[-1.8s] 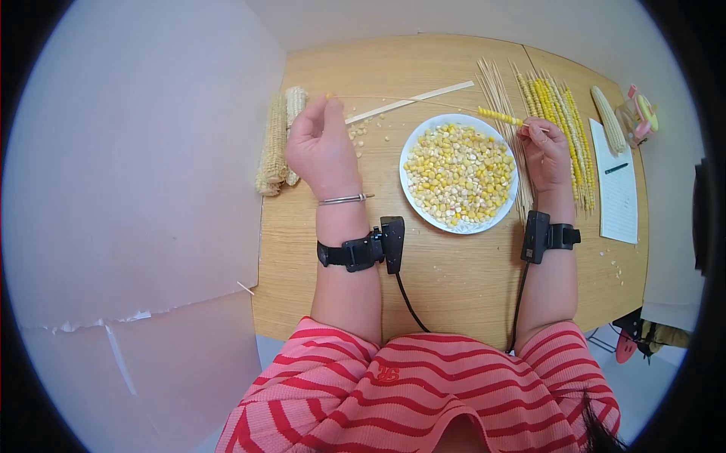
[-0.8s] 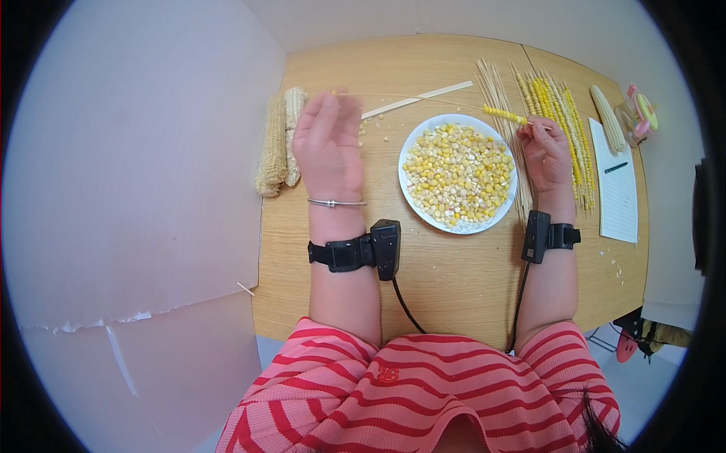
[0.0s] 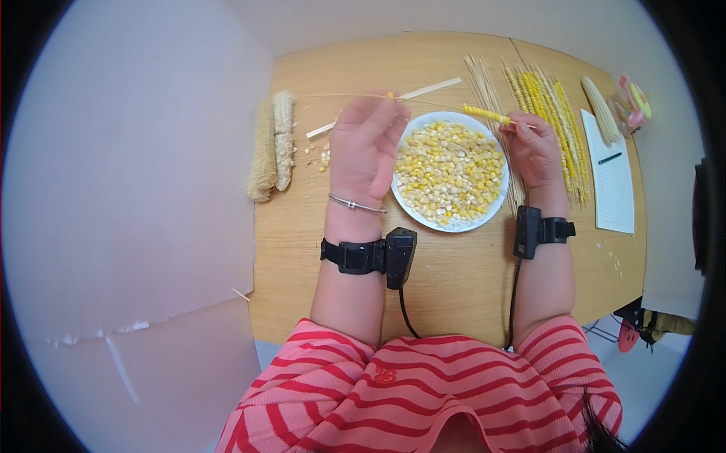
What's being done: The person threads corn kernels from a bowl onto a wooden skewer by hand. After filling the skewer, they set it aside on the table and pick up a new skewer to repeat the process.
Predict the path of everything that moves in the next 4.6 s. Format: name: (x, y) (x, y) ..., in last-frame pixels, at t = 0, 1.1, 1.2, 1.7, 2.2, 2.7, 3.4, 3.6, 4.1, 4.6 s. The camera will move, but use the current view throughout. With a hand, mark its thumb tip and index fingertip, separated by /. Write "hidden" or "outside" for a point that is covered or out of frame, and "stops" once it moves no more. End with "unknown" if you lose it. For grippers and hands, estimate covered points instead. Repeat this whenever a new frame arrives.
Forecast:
wooden skewer with corn kernels: (472, 110) (457, 108) (449, 105) (422, 117) (420, 120) (420, 123) (414, 127) (423, 116) (438, 112) (423, 114)
left hand: (384, 105)/(382, 93) (432, 118)/(425, 103) (444, 121)/(436, 104) (456, 124)/(452, 113) (462, 127)/(459, 114) (465, 129)/(462, 117) (471, 134)/(466, 118) (449, 122)/(444, 105) (423, 114)/(422, 104) (445, 122)/(442, 106)
right hand: (522, 126)/(517, 117) (511, 128)/(506, 118) (505, 126)/(500, 118) (499, 126)/(494, 123) (501, 130)/(501, 128) (502, 130)/(500, 129) (497, 133)/(495, 132) (505, 128)/(502, 125) (511, 127)/(508, 122) (505, 126)/(502, 123)

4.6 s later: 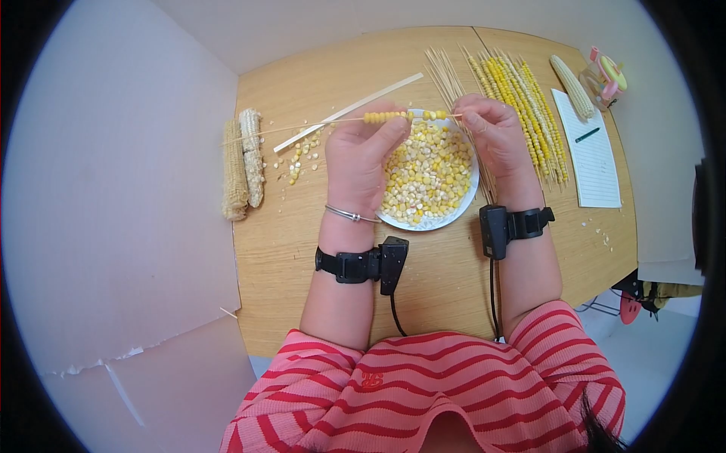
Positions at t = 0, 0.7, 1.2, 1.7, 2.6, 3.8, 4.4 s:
wooden skewer with corn kernels: (378, 117) (386, 110) (375, 115) (387, 109) (459, 107) (478, 110) (477, 104)
left hand: (400, 122)/(395, 106) (376, 117)/(370, 103) (396, 123)/(383, 104) (375, 117)/(373, 109) (359, 112)/(366, 105) (365, 136)/(365, 131) (320, 122)/(317, 112)
right hand: (464, 116)/(462, 114) (472, 113)/(467, 110) (463, 119)/(460, 116) (472, 113)/(468, 108) (504, 106)/(493, 99) (516, 116)/(506, 108) (521, 110)/(511, 103)

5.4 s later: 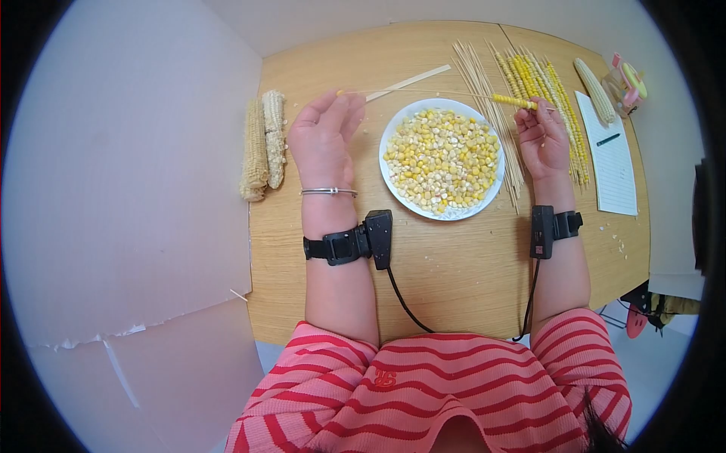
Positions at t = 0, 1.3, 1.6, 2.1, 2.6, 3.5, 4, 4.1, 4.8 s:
wooden skewer with corn kernels: (500, 99) (500, 97) (503, 97) (487, 103) (473, 113) (483, 96) stops
yellow corn kernel: (339, 93) (336, 88) (339, 87) (400, 90) (465, 112) hidden hidden hidden hidden
left hand: (343, 98)/(338, 92) (333, 96)/(334, 89) (331, 95)/(336, 86) (393, 95)/(394, 87) (461, 118)/(462, 107) (388, 153)/(384, 145) (379, 117)/(377, 113) (369, 106)/(369, 101) (320, 97)/(313, 92)
right hand: (545, 105)/(535, 99) (543, 106)/(533, 99) (546, 106)/(537, 99) (532, 113)/(521, 103) (523, 120)/(510, 110) (534, 108)/(522, 99) stops

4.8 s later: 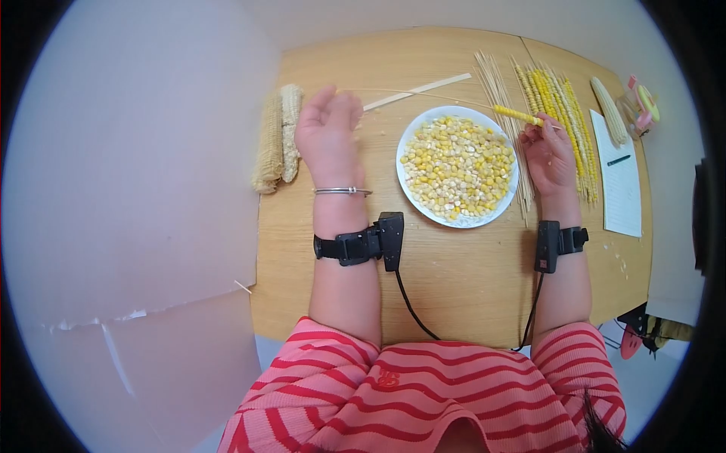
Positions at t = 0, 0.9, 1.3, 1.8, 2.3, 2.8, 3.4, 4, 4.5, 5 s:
yellow corn kernel: (337, 89) (338, 91) (339, 91) (345, 91) (411, 92) (491, 113) hidden hidden hidden hidden
left hand: (344, 95)/(336, 88) (344, 98)/(335, 92) (344, 97)/(336, 93) (348, 101)/(341, 94) (402, 101)/(394, 91) (483, 138)/(483, 115) (402, 120)/(397, 113) (418, 158)/(413, 151) (361, 99)/(356, 98) (341, 99)/(332, 95)

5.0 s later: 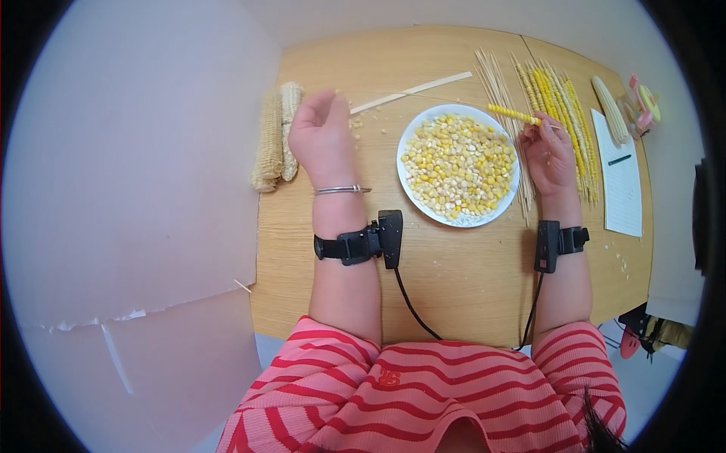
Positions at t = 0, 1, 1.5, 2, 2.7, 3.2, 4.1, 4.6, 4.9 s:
yellow corn kernel: (338, 92) (338, 93) (345, 91) (396, 89) (482, 108) hidden hidden hidden hidden
yellow corn kernel: hidden hidden hidden hidden hidden hidden (423, 141) (347, 90) (339, 93)
left hand: (341, 97)/(332, 93) (341, 100)/(335, 97) (345, 100)/(340, 97) (389, 99)/(384, 94) (475, 128)/(473, 111) (402, 114)/(396, 106) (418, 146)/(413, 139) (350, 97)/(340, 92) (343, 96)/(334, 93)

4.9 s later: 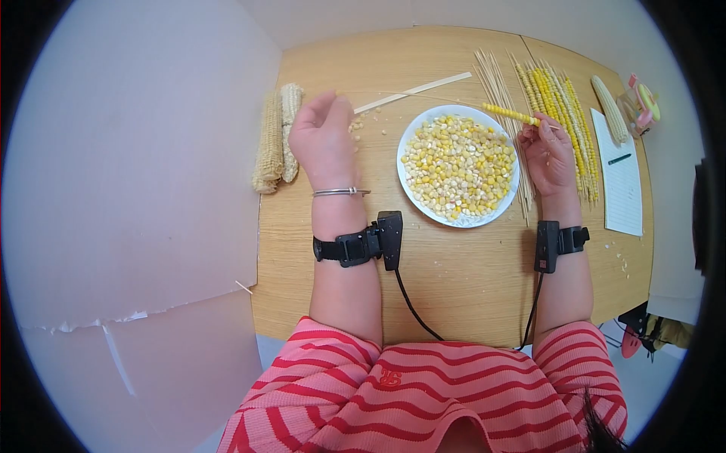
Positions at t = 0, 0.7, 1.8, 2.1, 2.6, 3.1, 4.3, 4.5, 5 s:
yellow corn kernel: (339, 94) (334, 92) (332, 92) (333, 93) (342, 90) (421, 95) hidden hidden hidden
left hand: (343, 98)/(334, 94) (340, 97)/(330, 94) (337, 99)/(328, 96) (338, 100)/(333, 99) (345, 100)/(341, 98) (420, 106)/(414, 99) (412, 160)/(408, 151) (413, 162)/(408, 152) (387, 103)/(382, 96)

